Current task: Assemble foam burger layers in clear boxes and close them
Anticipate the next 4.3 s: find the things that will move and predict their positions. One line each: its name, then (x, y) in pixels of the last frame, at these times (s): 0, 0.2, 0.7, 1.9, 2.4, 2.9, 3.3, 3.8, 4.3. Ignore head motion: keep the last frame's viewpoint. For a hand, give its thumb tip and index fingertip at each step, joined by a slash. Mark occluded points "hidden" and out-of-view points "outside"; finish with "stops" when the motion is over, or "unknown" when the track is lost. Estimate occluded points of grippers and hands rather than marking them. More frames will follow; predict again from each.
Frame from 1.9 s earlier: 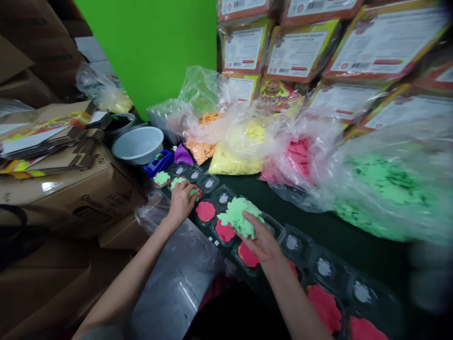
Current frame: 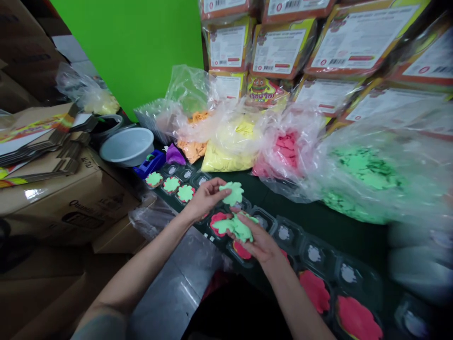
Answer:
stack of green foam lettuce leaves: (237, 228) (260, 230) (271, 239) (290, 244) (291, 251) (289, 249) (308, 259) (343, 276) (342, 278)
green foam lettuce leaf: (231, 193) (218, 207) (224, 225) (219, 221) stops
green foam lettuce leaf: hidden hidden hidden (256, 231) (242, 244) (238, 241) (233, 235) stops
green foam lettuce leaf: hidden hidden hidden hidden hidden hidden (342, 268) (342, 287) (320, 286)
left hand: (233, 193)/(227, 192) (224, 204)/(219, 201) (228, 225)/(229, 221) (271, 230)/(267, 228) (254, 252)/(250, 241) (259, 247)/(261, 233) (313, 255)/(295, 245) (307, 263)/(290, 247) (288, 267)/(289, 263)
right hand: (238, 216)/(235, 211) (262, 217)/(258, 211) (274, 225)/(270, 217) (277, 231)/(274, 220) (294, 235)/(284, 226) (299, 233)/(285, 224) (311, 235)/(297, 227) (350, 263)/(343, 248) (350, 265)/(342, 249)

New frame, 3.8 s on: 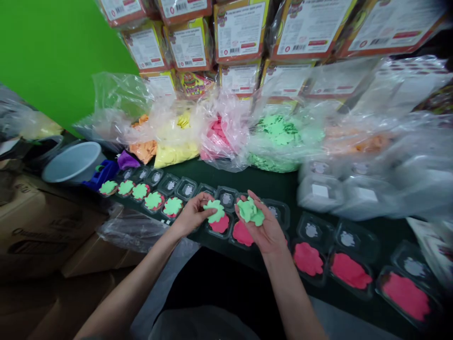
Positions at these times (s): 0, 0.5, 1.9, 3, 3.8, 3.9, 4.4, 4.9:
stack of green foam lettuce leaves: (250, 211) (249, 212) (280, 227) (279, 226) (280, 227) (278, 226) hidden hidden
green foam lettuce leaf: (214, 211) (222, 221) stops
green foam lettuce leaf: hidden hidden (275, 207) (247, 232) (250, 235) (246, 230) stops
green foam lettuce leaf: hidden hidden hidden hidden hidden hidden (289, 225) (279, 242)
green foam lettuce leaf: hidden hidden hidden hidden hidden hidden (312, 243) (331, 257)
left hand: (220, 209)/(214, 203) (221, 220)/(222, 217) (276, 202)/(268, 195) (246, 220)/(249, 217) (253, 229)/(261, 227) (260, 218)/(266, 211) (292, 222)/(284, 218) (283, 236)/(290, 233)
right hand: (251, 200)/(251, 192) (253, 201)/(250, 193) (287, 210)/(278, 207) (289, 214)/(276, 204) (290, 215)/(278, 205) (287, 212)/(275, 203) (315, 226)/(303, 216) (335, 239)/(324, 226)

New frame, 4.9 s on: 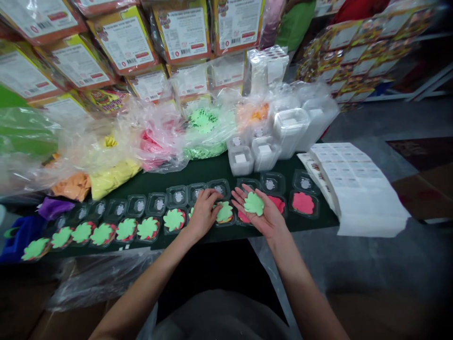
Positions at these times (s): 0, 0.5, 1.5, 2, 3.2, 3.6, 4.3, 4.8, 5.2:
green foam lettuce leaf: (253, 203) (251, 202) (257, 200) (251, 215) (249, 211) stops
green foam lettuce leaf: hidden hidden hidden hidden hidden (195, 110) (197, 111) (183, 107) (258, 170)
green foam lettuce leaf: hidden hidden hidden hidden hidden hidden (203, 112) (204, 103) (316, 154)
left hand: (223, 205)/(226, 200) (227, 213)/(231, 211) (257, 196)/(256, 195) (253, 208)/(254, 204) (209, 129)/(206, 123) (201, 111)/(197, 109) (203, 118)/(201, 117) (188, 105)/(186, 110) (259, 166)/(256, 168)
right hand: (252, 190)/(245, 184) (250, 189)/(242, 183) (260, 184)/(251, 184) (287, 194)/(282, 186) (216, 113)/(217, 110) (199, 106)/(203, 105) (202, 108)/(202, 108) (205, 104)/(211, 101) (312, 157)/(311, 154)

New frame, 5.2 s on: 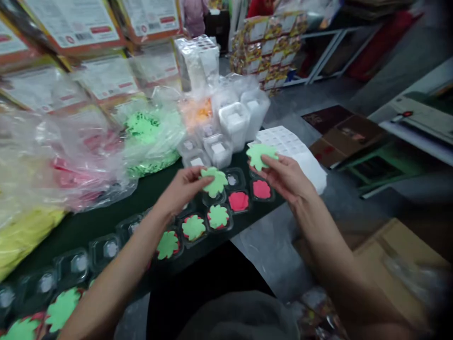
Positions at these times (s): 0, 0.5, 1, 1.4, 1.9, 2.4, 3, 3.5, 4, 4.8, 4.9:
green foam lettuce leaf: (214, 181) (240, 199) stops
green foam lettuce leaf: (262, 155) (284, 196) (277, 192) (270, 191) (274, 174) (265, 185) (261, 178) stops
left hand: (214, 176)/(212, 176) (242, 196)/(247, 191) (239, 195)/(244, 186) (257, 188)/(253, 185) (273, 178)/(274, 179) (262, 199)/(273, 191) (150, 115)/(154, 116) (195, 97)/(202, 96) (179, 105)/(179, 103) (191, 121)/(193, 108) (191, 121)/(193, 109)
right hand: (259, 154)/(258, 150) (289, 196)/(284, 191) (281, 192)/(276, 188) (284, 183)/(274, 183) (308, 183)/(297, 183) (305, 189)/(294, 187) (217, 104)/(210, 109) (188, 23)/(183, 7) (267, 81)/(266, 78) (202, 126)/(194, 126) (200, 126)/(193, 127)

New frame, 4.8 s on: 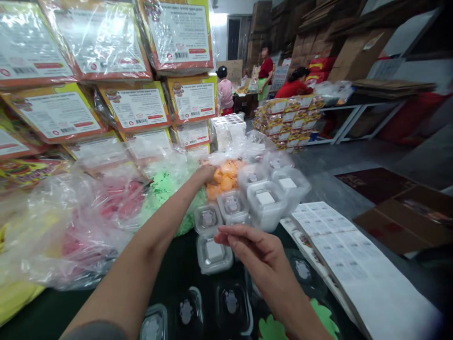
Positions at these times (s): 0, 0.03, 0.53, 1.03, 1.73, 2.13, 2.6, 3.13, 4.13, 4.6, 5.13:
stack of orange foam slices: hidden hidden (210, 162) (215, 159) (197, 185) outside outside hidden hidden hidden outside
orange foam slice: hidden hidden hidden hidden (187, 168) outside hidden hidden hidden hidden hidden
left hand: (215, 185)/(218, 172) (215, 184)/(218, 173) (210, 163)/(211, 159) (210, 160)/(215, 145) (187, 169)/(189, 169) outside unknown
right hand: (228, 238)/(218, 231) (226, 237)/(216, 230) (207, 174)/(211, 173) unknown

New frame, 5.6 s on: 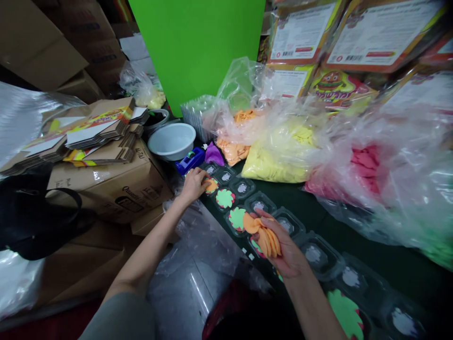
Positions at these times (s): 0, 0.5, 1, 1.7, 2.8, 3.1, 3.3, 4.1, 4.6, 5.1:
stack of orange foam slices: (264, 236) (269, 235) (269, 237) (264, 235) (278, 238) (281, 238) (290, 242) (325, 274) (343, 286) (356, 291)
orange foam slice: hidden (253, 221) (225, 192) (225, 196) stops
orange foam slice: hidden hidden hidden hidden hidden hidden (293, 239) (273, 247) (285, 256) (301, 269)
orange foam slice: hidden hidden hidden hidden hidden hidden hidden hidden (339, 279) (329, 249)
left hand: (210, 182)/(210, 180) (258, 211)/(247, 217) (223, 194)/(227, 195) (258, 211)/(256, 209) (242, 225)/(252, 215) (290, 235)/(280, 226) (304, 242)/(290, 233) (261, 255)/(277, 252) (360, 290)/(343, 266) (344, 262)/(318, 240)
right hand: (260, 218)/(258, 210) (264, 215)/(263, 207) (266, 216)/(262, 213) (260, 220)/(260, 209) (281, 226)/(276, 220) (286, 217)/(280, 217) (297, 220)/(287, 220) (327, 267)/(325, 253) (348, 260)/(345, 255) (361, 300)/(355, 265)

